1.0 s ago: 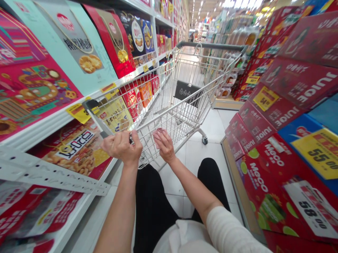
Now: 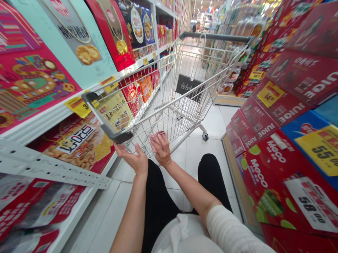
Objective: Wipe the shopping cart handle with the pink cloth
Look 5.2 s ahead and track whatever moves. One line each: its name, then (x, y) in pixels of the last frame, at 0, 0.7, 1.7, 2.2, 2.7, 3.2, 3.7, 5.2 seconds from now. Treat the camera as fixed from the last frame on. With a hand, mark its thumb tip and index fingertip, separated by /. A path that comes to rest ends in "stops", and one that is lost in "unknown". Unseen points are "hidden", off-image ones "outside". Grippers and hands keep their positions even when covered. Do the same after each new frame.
pink cloth: (158, 138) (152, 145) (145, 149) (147, 152) (150, 151) (155, 146) (157, 144) (172, 124)
left hand: (137, 144)/(113, 142) (137, 144)/(117, 142) (136, 144)/(118, 141) (136, 144)/(118, 141) (136, 143)/(117, 141) (136, 143)/(116, 141) (136, 143)/(115, 142) (148, 142)/(128, 139)
right hand: (155, 147)/(150, 142) (151, 154)/(145, 150) (142, 159)/(137, 159) (144, 160)/(139, 160) (150, 157)/(144, 156) (157, 151)/(150, 149) (159, 148)/(152, 145) (169, 131)/(165, 123)

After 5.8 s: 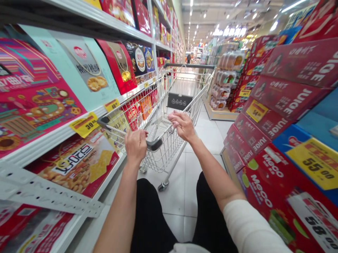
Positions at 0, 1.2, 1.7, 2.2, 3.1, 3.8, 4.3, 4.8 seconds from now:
metal shopping cart: (165, 116) (171, 118) (172, 118) (174, 119) (177, 116) (177, 116) stops
pink cloth: (175, 119) (177, 133) (182, 132) (184, 151) (188, 146) (185, 155) (183, 153) (186, 150)
left hand: (140, 132)/(146, 137) (169, 131)/(173, 126) (173, 133)/(174, 125) (176, 135)/(178, 130) (180, 139)/(181, 134) (181, 138)/(181, 139) stops
right hand: (174, 123)/(167, 121) (174, 140)/(170, 137) (179, 143)/(177, 140) (179, 157)/(179, 151) (181, 150)/(183, 146) (182, 159)/(184, 155) (179, 159)/(182, 155) (180, 154)/(185, 150)

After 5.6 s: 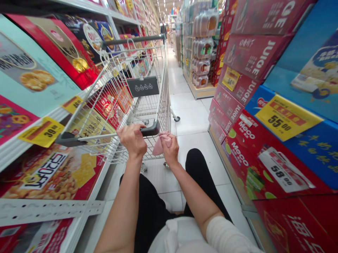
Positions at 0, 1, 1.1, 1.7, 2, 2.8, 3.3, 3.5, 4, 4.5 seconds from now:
metal shopping cart: (133, 105) (135, 105) (135, 105) (135, 105) (135, 105) (136, 105) (133, 106) (132, 106) (127, 109) (127, 108)
pink cloth: (162, 143) (161, 148) (162, 149) (162, 151) (163, 152) (162, 163) (175, 142) (164, 124) (144, 127) (151, 120)
left hand: (138, 131)/(147, 131) (137, 132)/(146, 131) (137, 131)/(146, 131) (137, 131)/(146, 131) (137, 132)/(145, 131) (140, 127)/(143, 132) (143, 126)/(144, 132) (143, 126)/(145, 132) (136, 125)/(140, 126) (129, 115)/(127, 125)
right hand: (162, 139)/(165, 137) (159, 147)/(161, 144) (161, 148)/(163, 145) (160, 153)/(162, 148) (161, 153)/(162, 149) (164, 158)/(166, 158) (174, 140)/(177, 139) (161, 133)/(163, 128) (146, 128)/(139, 123) (152, 122)/(143, 117)

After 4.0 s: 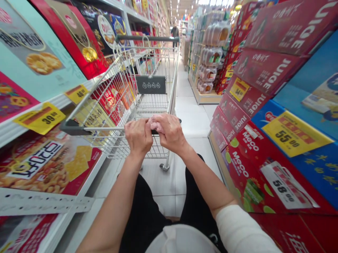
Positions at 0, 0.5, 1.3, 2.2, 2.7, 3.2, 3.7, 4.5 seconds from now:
pink cloth: (156, 125) (161, 119) (161, 119) (155, 119) (170, 116) (163, 119) (172, 123) (170, 135)
left hand: (147, 121)/(150, 123) (139, 111)/(134, 121) (147, 111)/(144, 120) (135, 109)/(132, 121) (137, 111)/(133, 121) (138, 113)/(136, 121) (152, 110)/(155, 113) (155, 113)/(161, 120)
right hand: (158, 126)/(151, 120) (162, 121)/(155, 115) (162, 118)/(157, 116) (148, 122)/(148, 119) (170, 120)/(166, 115) (156, 130)/(153, 126) (166, 131)/(163, 129) (164, 139)/(162, 137)

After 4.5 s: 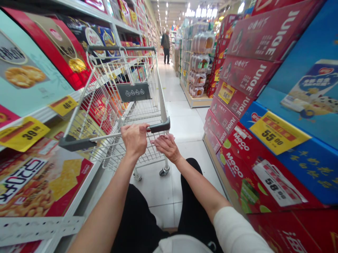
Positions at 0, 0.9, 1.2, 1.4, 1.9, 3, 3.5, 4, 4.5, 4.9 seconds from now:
metal shopping cart: (129, 112) (124, 112) (122, 112) (122, 113) (126, 113) (128, 111) (128, 112) (128, 112) (126, 112) (123, 113)
pink cloth: (163, 142) (161, 142) (160, 140) (159, 143) (165, 145) (162, 146) (156, 155) (153, 159) (163, 150) (153, 149)
left hand: (142, 123)/(152, 129) (141, 128)/(148, 132) (140, 129)/(147, 133) (139, 129)/(147, 133) (141, 129)/(146, 132) (143, 130)/(147, 133) (143, 130)/(147, 133) (145, 129)/(148, 134) (159, 137)/(154, 128) (159, 157)/(154, 141)
right hand: (157, 147)/(154, 145) (156, 148)/(153, 147) (152, 148)/(147, 148) (148, 151)/(144, 151) (158, 150)/(157, 149) (158, 151)/(155, 151) (151, 159)/(148, 158) (149, 163)/(145, 163) (160, 153)/(165, 146) (148, 157)/(158, 148)

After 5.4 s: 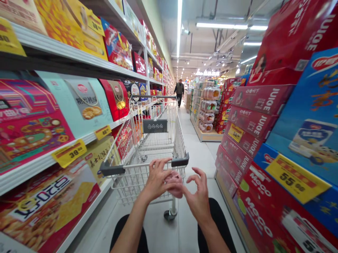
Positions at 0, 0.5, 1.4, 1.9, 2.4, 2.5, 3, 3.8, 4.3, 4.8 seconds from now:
pink cloth: (175, 184) (171, 182) (164, 194) (169, 195) (172, 198) (174, 202) (168, 198) (177, 208) (178, 229) (180, 223)
left hand: (176, 184)/(171, 179) (174, 180)/(175, 179) (166, 191)/(161, 189) (166, 194)/(164, 187) (158, 193)/(168, 190) (159, 194)/(172, 192) (153, 195)/(158, 186) (169, 202)/(163, 194) (166, 205)/(181, 207) (177, 208)/(177, 207)
right hand: (180, 184)/(185, 184) (168, 181)/(168, 187) (169, 196)/(169, 180) (178, 182)/(174, 179) (173, 194)/(174, 189) (176, 192)/(176, 191) (187, 209)/(184, 208) (186, 196)/(183, 200) (174, 213)/(170, 226) (188, 217)/(185, 200)

